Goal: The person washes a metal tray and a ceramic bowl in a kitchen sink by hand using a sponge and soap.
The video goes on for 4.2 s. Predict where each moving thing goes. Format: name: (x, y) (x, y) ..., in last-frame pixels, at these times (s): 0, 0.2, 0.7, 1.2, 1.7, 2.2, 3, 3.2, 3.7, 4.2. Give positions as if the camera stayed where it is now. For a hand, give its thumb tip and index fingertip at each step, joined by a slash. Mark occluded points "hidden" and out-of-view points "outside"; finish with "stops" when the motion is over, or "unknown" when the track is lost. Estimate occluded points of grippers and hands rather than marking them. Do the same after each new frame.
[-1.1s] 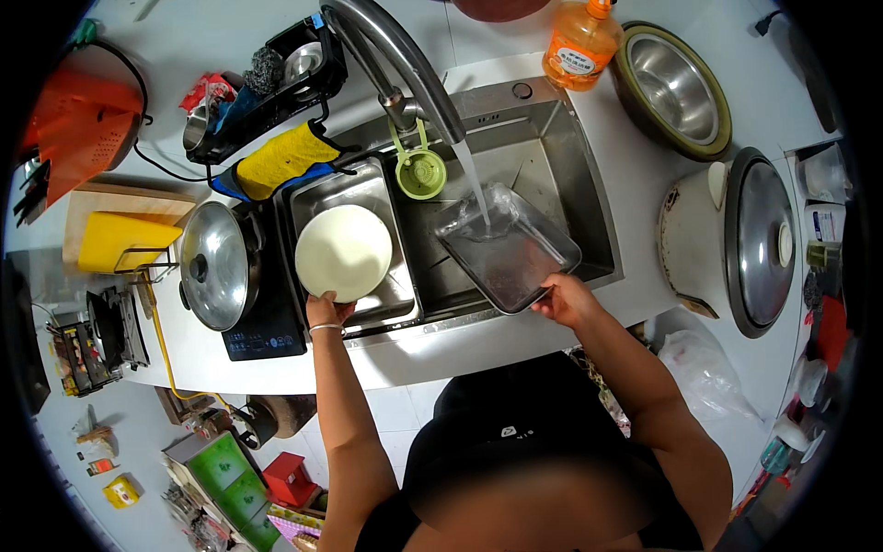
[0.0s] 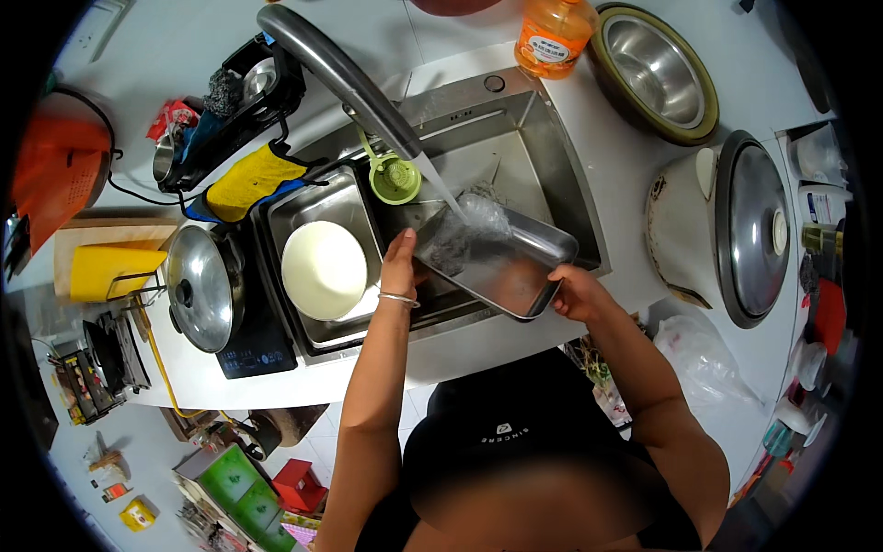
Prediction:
rectangular metal tray: (494, 258) (463, 255) (480, 204) (444, 222) (481, 256) (407, 278) (487, 221) (491, 214) (483, 249) (442, 269)
cream ceramic bowl: (324, 270) (324, 270) (324, 270) (324, 270) (324, 270) (324, 270) (332, 264) (329, 258) (420, 230) (409, 231)
left hand: (412, 236)/(412, 231) (389, 249)/(385, 232) (435, 250)/(432, 244) (441, 253)/(448, 245) (434, 251)/(441, 247) (396, 300)/(398, 284) (320, 305)/(320, 308) (322, 300)/(324, 296) (398, 288)/(402, 282) (431, 320)/(424, 310)
right hand: (550, 273)/(545, 280) (524, 271)/(521, 276) (535, 210)/(528, 190) (469, 205)/(453, 173) (484, 232)/(479, 209) (416, 121)/(408, 117) (559, 255)/(557, 210) (549, 245)/(550, 212) (487, 273)/(491, 238) (464, 289)/(462, 260)

